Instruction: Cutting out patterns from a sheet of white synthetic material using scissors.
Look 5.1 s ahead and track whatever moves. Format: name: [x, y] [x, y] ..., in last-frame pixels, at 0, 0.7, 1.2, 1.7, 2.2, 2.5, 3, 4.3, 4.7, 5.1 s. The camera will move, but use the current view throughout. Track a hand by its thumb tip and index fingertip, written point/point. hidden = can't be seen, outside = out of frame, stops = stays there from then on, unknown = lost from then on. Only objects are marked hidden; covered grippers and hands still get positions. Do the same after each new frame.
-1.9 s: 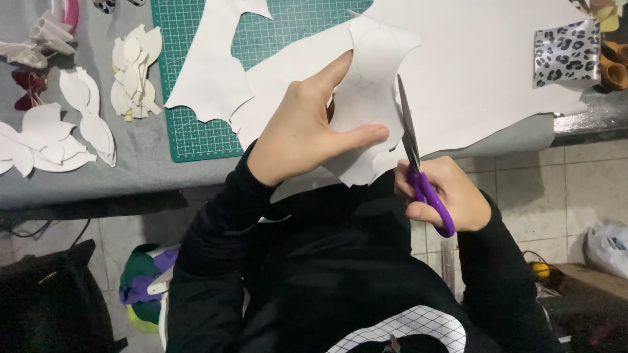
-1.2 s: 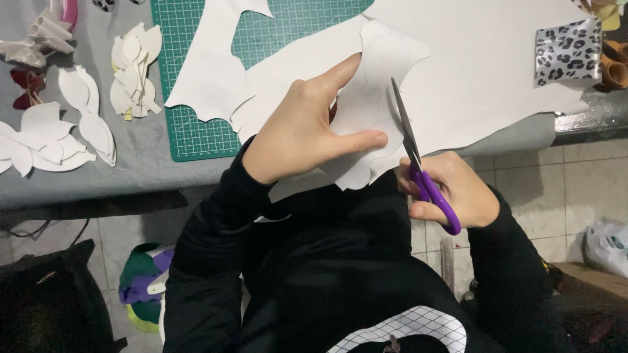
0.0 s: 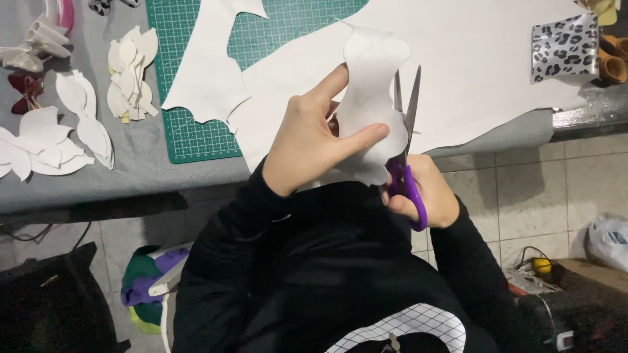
purple-handled scissors: [403, 159] [410, 164] [404, 156] [434, 93] [383, 132] [405, 126] [445, 74] [381, 184] [372, 175] [372, 175]
irregular strip of white synthetic material: [374, 101] [378, 103] [371, 106] [280, 127] [279, 122] [331, 156] [343, 106] [360, 106] stops
small leopard-print scrap: hidden hidden hidden [374, 109] [366, 159] hidden hidden hidden hidden hidden
left hand: [385, 130]/[370, 64] [384, 139]/[376, 63] [389, 133]/[372, 84] [299, 135]/[275, 96] [289, 131]/[274, 93] [342, 164]/[344, 107] [235, 77]/[314, 60] [351, 136]/[337, 113] [354, 146]/[343, 115] [355, 147]/[340, 122]
right hand: [393, 205]/[393, 187] [405, 211]/[412, 193] [379, 189]/[380, 182] [390, 117]/[407, 101] [373, 163]/[383, 152] [365, 160]/[394, 134] [389, 113]/[425, 103] [376, 227]/[386, 207] [365, 220]/[376, 198] [364, 219]/[377, 201]

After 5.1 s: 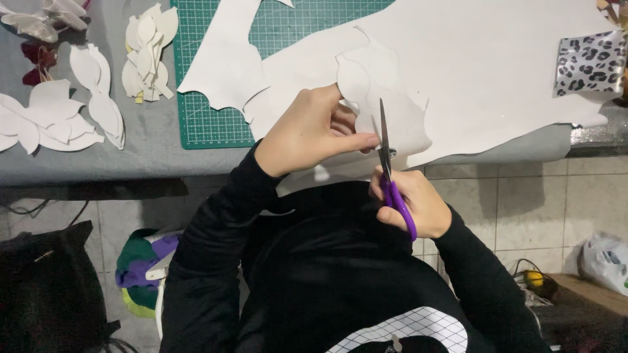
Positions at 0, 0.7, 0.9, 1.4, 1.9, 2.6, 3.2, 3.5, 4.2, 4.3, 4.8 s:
purple-handled scissors: [387, 172] [383, 173] [384, 173] [382, 175] [382, 175] [388, 172] [392, 170] [393, 170] [397, 168] [397, 168] [402, 170]
irregular strip of white synthetic material: [385, 101] [381, 107] [375, 104] [372, 112] [373, 112] [380, 105] [390, 104] [392, 104] [405, 107] [406, 107] [412, 110]
left hand: [373, 142]/[358, 116] [369, 130]/[359, 129] [371, 136]/[361, 144] [370, 144]/[372, 147] [369, 143]/[372, 143] [372, 140]/[356, 155] [377, 138]/[358, 155] [377, 137]/[355, 153] [383, 136]/[374, 145] stops
right hand: [377, 216]/[388, 199] [371, 213]/[383, 199] [371, 214]/[373, 203] [376, 219]/[363, 202] [376, 218]/[369, 207] [382, 217]/[374, 204] [388, 217]/[376, 202] [389, 216]/[381, 203] [393, 218]/[380, 199] [393, 217]/[382, 200] [391, 221]/[395, 206]

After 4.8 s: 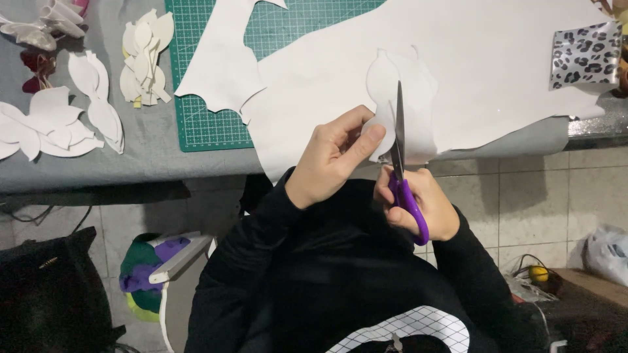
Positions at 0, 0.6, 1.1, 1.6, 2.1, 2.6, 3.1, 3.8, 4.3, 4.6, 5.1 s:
purple-handled scissors: [399, 167] [404, 165] [407, 166] [406, 163] [409, 164] [407, 163] [391, 168] [389, 166] [387, 165] [387, 164] [386, 160]
irregular strip of white synthetic material: [407, 106] [415, 110] [418, 111] [419, 115] [421, 115] [413, 117] [404, 107] [405, 105] [408, 106] [408, 106] [410, 97]
left hand: [381, 131]/[374, 141] [386, 132]/[380, 144] [384, 127]/[382, 142] [386, 130]/[383, 140] [386, 133]/[382, 145] [383, 125]/[383, 124] [384, 128]/[382, 133] [380, 132]/[382, 134] [381, 121]/[380, 124] [381, 122]/[381, 124] [379, 113]/[377, 120]
right hand: [388, 218]/[394, 203] [398, 217]/[398, 198] [396, 219]/[409, 198] [403, 215]/[409, 193] [402, 217]/[420, 195] [395, 214]/[412, 195] [372, 210]/[378, 196] [376, 209]/[374, 195] [374, 208]/[370, 192] [373, 205]/[373, 192] [379, 209]/[367, 187]

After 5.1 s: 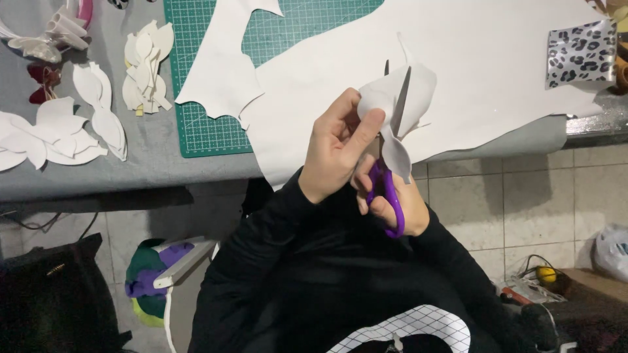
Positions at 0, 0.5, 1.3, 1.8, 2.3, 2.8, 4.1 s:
purple-handled scissors: [386, 160] [387, 157] [388, 157] [396, 155] [402, 153] [403, 155] [409, 154]
irregular strip of white synthetic material: [408, 97] [409, 93] [409, 94] [416, 97] [426, 104] [427, 109] [430, 118]
left hand: [377, 114]/[376, 121] [378, 118]/[379, 122] [374, 116]/[375, 124] [378, 117]/[383, 122] [383, 121]/[382, 129] [382, 116]/[386, 124] [394, 116]/[393, 130]
right hand: [379, 208]/[367, 187] [382, 209]/[362, 188] [384, 206]/[367, 191] [390, 206]/[374, 190] [399, 206]/[375, 185] [392, 206]/[385, 196] [403, 206]/[395, 188]

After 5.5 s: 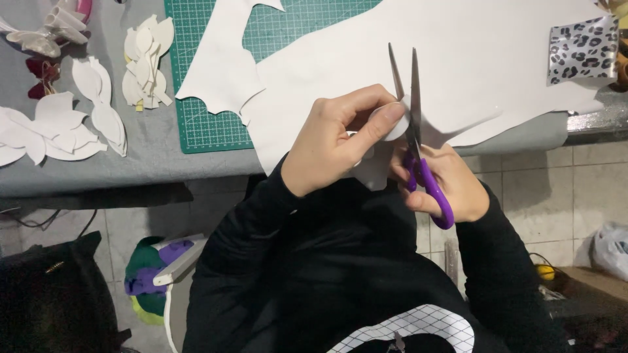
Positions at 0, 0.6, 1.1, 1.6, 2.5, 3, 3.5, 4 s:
purple-handled scissors: [414, 148] [413, 145] [403, 114] [393, 76] [459, 96] [463, 122] [437, 151] [461, 158]
irregular strip of white synthetic material: [429, 123] [426, 119] [416, 100] [348, 107] [348, 107] [348, 107] [348, 107] [401, 103]
small white bow-shaped cutout: [388, 135] [387, 132] [393, 126] [360, 70] [187, 89] [90, 100] stops
left hand: [398, 110]/[397, 124] [399, 100]/[394, 110] [395, 84]/[397, 93] [355, 23]/[361, 31] [61, 69]/[47, 84] [316, 149]/[316, 119] [343, 153]/[356, 136] [396, 153]/[389, 128]
right hand: [410, 205]/[410, 180] [402, 198]/[414, 181] [387, 169]/[373, 158] [366, 98]/[372, 105] [440, 120]/[435, 121] [421, 131]/[437, 143] [395, 163]/[425, 169] [407, 166]/[434, 169]

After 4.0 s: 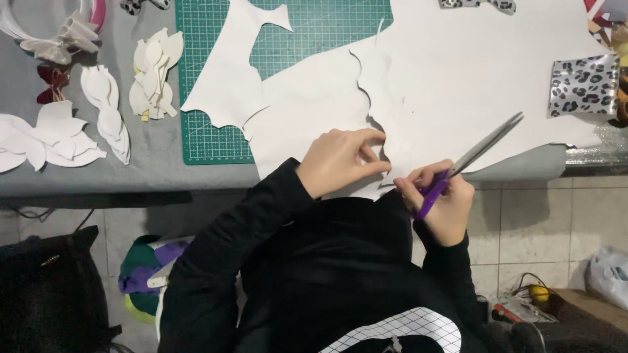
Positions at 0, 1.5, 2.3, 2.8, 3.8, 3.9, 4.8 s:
purple-handled scissors: [449, 174] [447, 164] [432, 166] [395, 179] [399, 178] stops
irregular strip of white synthetic material: [390, 123] [391, 115] [373, 108] [379, 104] [386, 102] [386, 101] [367, 117]
left hand: [388, 167]/[382, 142] [405, 161]/[383, 154] [379, 134]/[355, 127] [387, 142]/[377, 99] [390, 139]/[370, 115] [390, 139]/[372, 112] [395, 150]/[371, 80]
right hand: [398, 179]/[423, 183] [408, 177]/[432, 174] [418, 199]/[409, 184] [379, 221]/[384, 200] [380, 221]/[392, 205] [380, 221]/[392, 205] [388, 220]/[377, 202]

